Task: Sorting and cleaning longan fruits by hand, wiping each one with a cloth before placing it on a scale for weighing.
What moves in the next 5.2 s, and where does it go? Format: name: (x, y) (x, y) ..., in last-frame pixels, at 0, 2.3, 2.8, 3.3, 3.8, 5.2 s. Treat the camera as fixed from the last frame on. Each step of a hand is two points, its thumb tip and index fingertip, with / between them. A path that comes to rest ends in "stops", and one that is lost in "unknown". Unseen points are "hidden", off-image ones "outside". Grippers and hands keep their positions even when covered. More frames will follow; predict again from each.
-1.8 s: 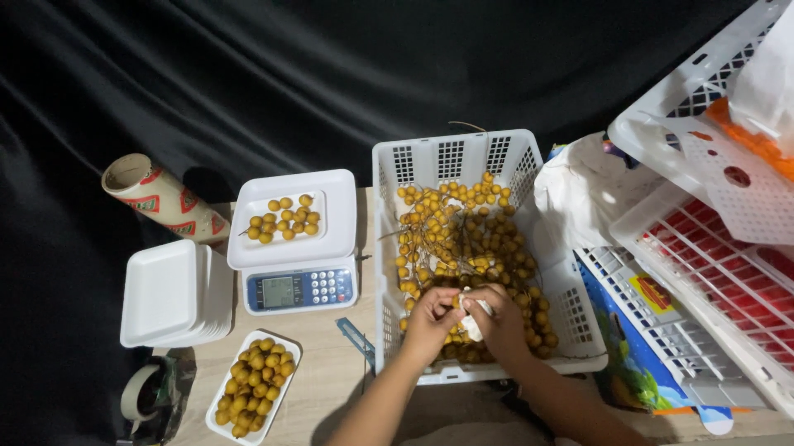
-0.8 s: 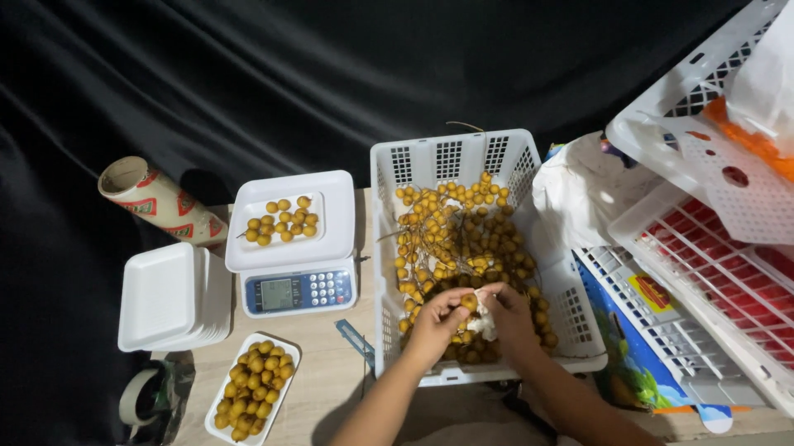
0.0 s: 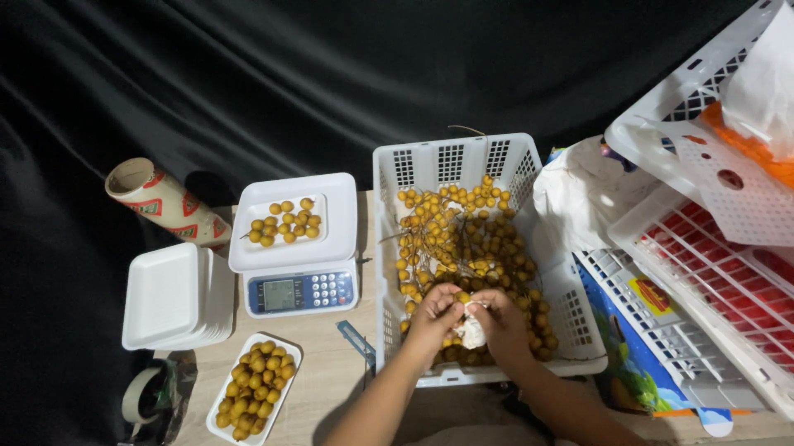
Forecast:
crumpled white cloth: (471, 327) hidden hidden (470, 306) (468, 318) (478, 301)

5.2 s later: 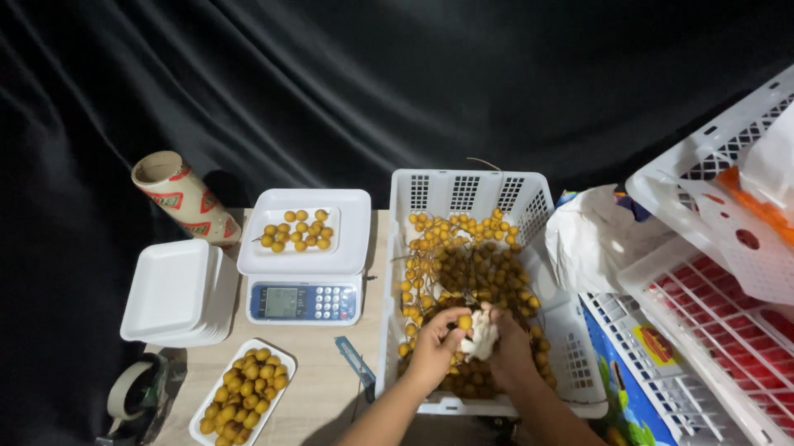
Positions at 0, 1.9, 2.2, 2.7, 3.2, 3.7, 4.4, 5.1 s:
crumpled white cloth: (480, 334) (498, 379) (488, 368) (503, 343) (509, 345) (509, 345) (511, 346) (512, 354)
round yellow-brown longan: (464, 322) hidden hidden (267, 221) stops
left hand: (467, 328)/(470, 312) (315, 211)/(316, 212) (309, 211)/(313, 213) (414, 266)/(435, 248) (418, 331)/(417, 292) (462, 248)/(455, 239) (415, 306)/(419, 299) (415, 318)/(419, 315)
right hand: (478, 330)/(481, 309) (506, 373)/(502, 363) (498, 359)/(493, 350) (519, 335)/(513, 331) (525, 340)/(518, 333) (526, 340)/(520, 332) (527, 341)/(523, 333) (525, 338)/(517, 341)

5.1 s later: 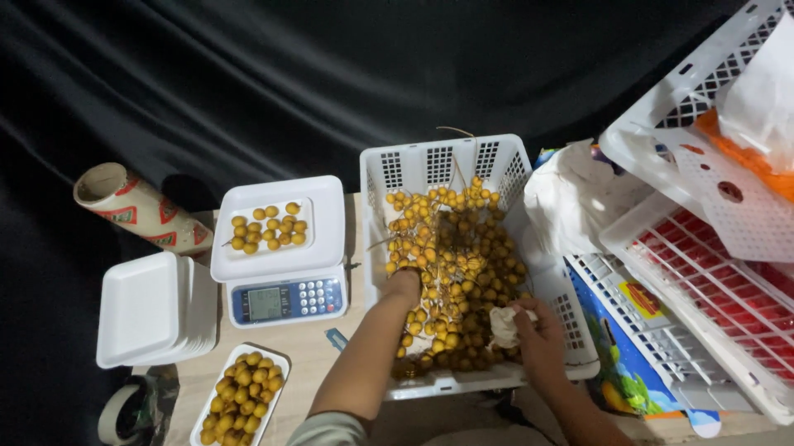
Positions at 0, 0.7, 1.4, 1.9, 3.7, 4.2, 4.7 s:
crumpled white cloth: (506, 326) (485, 299) (493, 293) (492, 295) hidden hidden (468, 306)
left hand: (407, 299)/(412, 295) (450, 302)/(460, 278) (416, 317)/(413, 318) (410, 318)/(410, 316) unknown
right hand: (517, 308)/(510, 312) (499, 291)/(505, 287) (511, 285)/(509, 281) (511, 285)/(506, 283) unknown

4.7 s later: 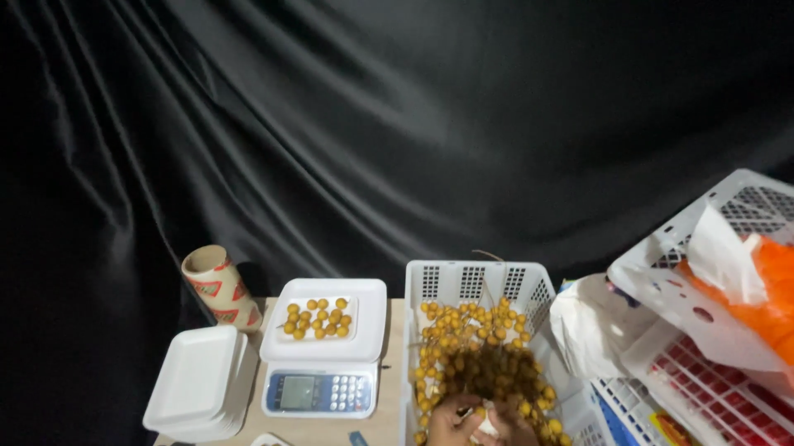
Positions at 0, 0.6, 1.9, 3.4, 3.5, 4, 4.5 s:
round yellow-brown longan: (479, 413) (481, 417) (482, 420) (484, 429) (485, 431) (486, 431) (490, 424)
left hand: (479, 409)/(480, 400) (480, 416)/(481, 409) (485, 427)/(482, 411) (492, 437)/(485, 419) (491, 441)/(488, 427) (491, 438)/(485, 426) (486, 427)/(493, 417)
right hand: (494, 410)/(492, 402) (491, 419)/(481, 410) (493, 415)/(501, 427) (487, 423)/(490, 429) (490, 423)/(492, 431) (495, 421)/(496, 428) (494, 442)/(492, 431)

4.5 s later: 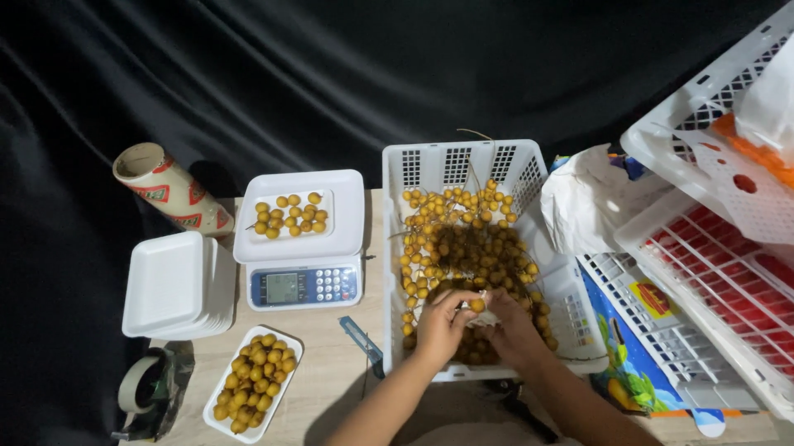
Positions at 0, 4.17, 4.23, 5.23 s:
crumpled white cloth: (485, 310) hidden (473, 302) (480, 291)
round yellow-brown longan: (476, 305) hidden (462, 291) (473, 294)
left hand: (473, 308)/(479, 299) (468, 308)/(468, 316) (459, 285)/(473, 292) (478, 299)/(476, 291)

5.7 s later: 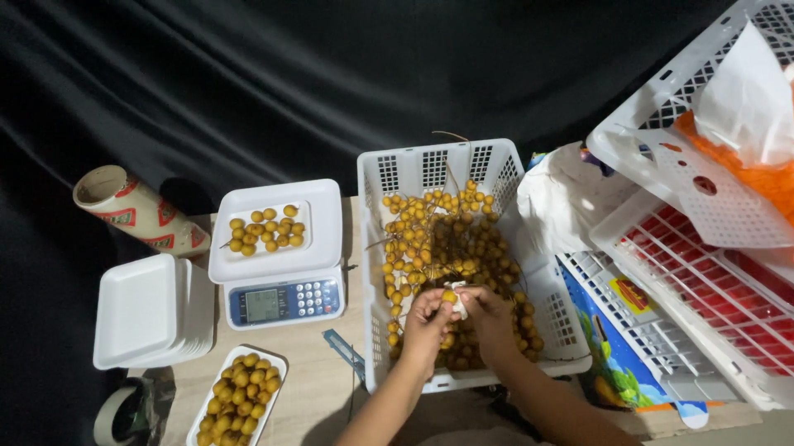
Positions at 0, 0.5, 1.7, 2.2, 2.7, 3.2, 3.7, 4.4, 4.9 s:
crumpled white cloth: (458, 301) (460, 304) (457, 298) (464, 305) (469, 312) (456, 327) (506, 317) (523, 303) (500, 303)
round yellow-brown longan: (448, 297) (454, 300) (449, 298) (455, 303) (464, 309) (430, 292) (346, 269) (260, 246) (260, 246)
left hand: (451, 304)/(449, 292) (457, 307)/(454, 294) (445, 304)/(447, 291) (453, 308)/(455, 298) (459, 314)/(465, 302) (427, 297)/(426, 286) (259, 248)/(238, 234) (420, 318)/(416, 322) (432, 305)/(438, 300)
right hand: (462, 295)/(454, 298) (465, 297)/(460, 298) (459, 303)/(458, 301) (465, 299)/(460, 299) (469, 299)/(468, 305) (473, 316)/(463, 315) (522, 317)/(516, 317) (543, 297)/(539, 296) (519, 297)/(515, 294)

